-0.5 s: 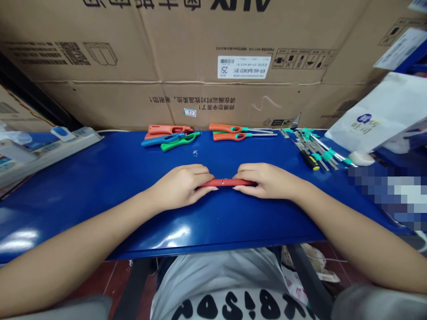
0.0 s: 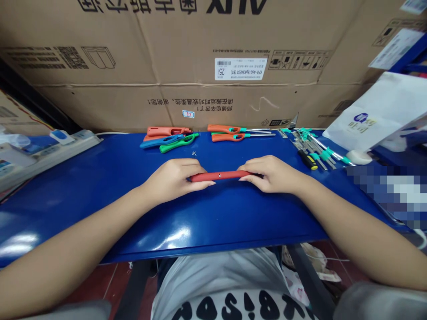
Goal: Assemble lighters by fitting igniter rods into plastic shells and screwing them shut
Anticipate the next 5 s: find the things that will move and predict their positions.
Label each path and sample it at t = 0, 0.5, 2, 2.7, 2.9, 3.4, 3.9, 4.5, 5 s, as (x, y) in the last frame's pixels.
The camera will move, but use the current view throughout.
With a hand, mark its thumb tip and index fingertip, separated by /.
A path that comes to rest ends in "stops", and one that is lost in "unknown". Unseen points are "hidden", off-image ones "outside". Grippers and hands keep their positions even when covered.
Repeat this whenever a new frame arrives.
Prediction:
red lighter with metal rod: (223, 176) (224, 171) (224, 186) (219, 170) (219, 178) (221, 183) (224, 181) (228, 180) (230, 179)
left hand: (213, 185)/(205, 181) (211, 164)/(208, 186) (214, 195)/(218, 186) (205, 178)/(203, 178) (214, 186)/(206, 190) (216, 192)/(204, 198) (214, 188)/(218, 176) (211, 187)/(211, 180) (207, 186)/(209, 181)
right hand: (241, 179)/(237, 179) (238, 178)/(230, 165) (231, 192)/(242, 190) (242, 172)/(241, 171) (237, 178)/(234, 176) (240, 182)/(238, 185) (245, 179)/(246, 179) (248, 179)/(252, 176) (281, 147)/(289, 139)

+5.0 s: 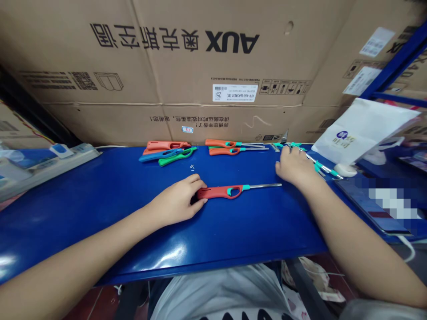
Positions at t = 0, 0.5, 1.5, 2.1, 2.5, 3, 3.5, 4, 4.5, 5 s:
red lighter with metal rod: (227, 192) (228, 192) (227, 197) (240, 202) (241, 201) (237, 201) (240, 200) stops
black and yellow screwdriver: hidden hidden (217, 175) (246, 166) (251, 165) (248, 194) (250, 175) (253, 167) stops
small silver screw: hidden hidden (191, 170) (216, 197) (255, 241) (256, 239) (235, 220) (221, 202) (220, 202) (220, 206)
left hand: (205, 199)/(207, 194) (208, 199)/(212, 192) (211, 207)/(218, 196) (225, 219)/(228, 201) (221, 213)/(226, 199) (220, 209)/(224, 198) (221, 211)/(224, 198) (228, 209)/(229, 211) (227, 205)/(222, 210) (222, 209)/(222, 212)

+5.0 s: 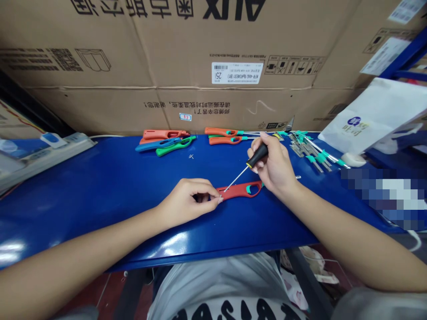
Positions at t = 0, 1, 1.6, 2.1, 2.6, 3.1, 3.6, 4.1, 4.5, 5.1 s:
black and yellow screwdriver: (257, 156) (250, 163) (252, 162) (249, 162) (251, 151) (243, 161) (240, 166) (240, 167) (237, 166) (236, 166)
left hand: (222, 200)/(222, 203) (218, 202)/(221, 205) (221, 198)/(223, 200) (224, 201)/(223, 203) (220, 207)/(226, 185) (223, 208)/(228, 191) stops
right hand: (259, 129)/(257, 149) (249, 138)/(249, 157) (253, 136)/(251, 157) (249, 146)/(244, 152) (246, 152)/(252, 123) (232, 170)/(240, 141) (231, 177)/(236, 149) (230, 179)/(235, 149) (232, 179)/(231, 145) (230, 178)/(230, 145)

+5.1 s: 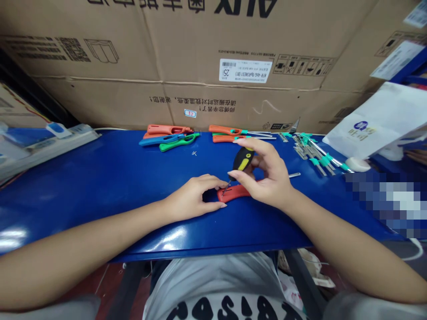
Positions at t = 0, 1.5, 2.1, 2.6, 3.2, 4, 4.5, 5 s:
black and yellow screwdriver: (241, 164) (249, 174) (239, 169) (247, 165) (239, 164) (244, 167) (238, 167) (238, 168)
right hand: (234, 175)/(236, 142) (242, 178)/(239, 151) (244, 173)/(233, 145) (239, 169)/(238, 143) (239, 170)/(230, 142) (234, 178)/(228, 150) (242, 169)/(229, 146) (236, 177)/(229, 148)

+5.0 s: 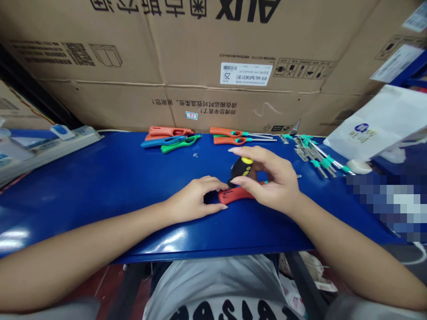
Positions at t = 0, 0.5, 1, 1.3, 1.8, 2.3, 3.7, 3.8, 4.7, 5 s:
black and yellow screwdriver: (240, 170) (241, 174) (239, 174) (242, 171) (241, 171) (239, 170) (240, 171) (238, 168) (247, 164) (290, 138)
left hand: (226, 207)/(231, 192) (228, 208)/(231, 193) (228, 207)/(234, 192) (226, 206)/(228, 194) (228, 206)/(221, 193) (228, 205)/(221, 196) (229, 205)/(224, 194) (229, 204)/(224, 194) (225, 205)/(219, 197) (213, 203)/(206, 194)
right hand: (238, 179)/(231, 150) (241, 181)/(230, 159) (245, 179)/(229, 158) (248, 175)/(232, 147) (239, 180)/(229, 151) (234, 179)/(225, 154) (239, 176)/(224, 154) (240, 172)/(224, 151) (241, 171)/(243, 148) (275, 139)/(283, 136)

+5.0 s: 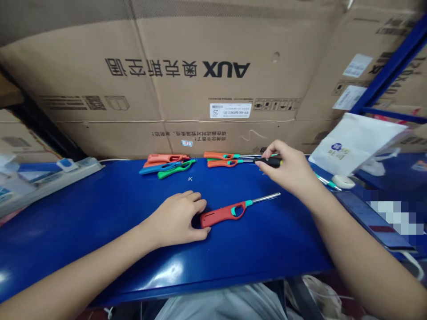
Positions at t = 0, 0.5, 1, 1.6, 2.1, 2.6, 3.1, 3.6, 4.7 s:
red lighter with metal rod: (229, 212) (226, 212) (214, 164) (225, 160) (226, 160) (225, 161) (226, 163) stops
black and yellow screwdriver: (270, 162) (288, 187) hidden hidden hidden hidden hidden hidden hidden
left hand: (207, 228)/(200, 219) (214, 218)/(219, 213) (207, 170)/(206, 167) (219, 162)/(218, 160) (221, 164)/(219, 163) (222, 163)/(215, 165) (223, 170)/(221, 163) (228, 168)/(219, 167) (224, 170)/(225, 160)
right hand: (259, 164)/(265, 160) (285, 185)/(282, 179) (287, 185)/(283, 176) (255, 179)/(247, 170) (254, 178)/(247, 169) (254, 176)/(256, 169) stops

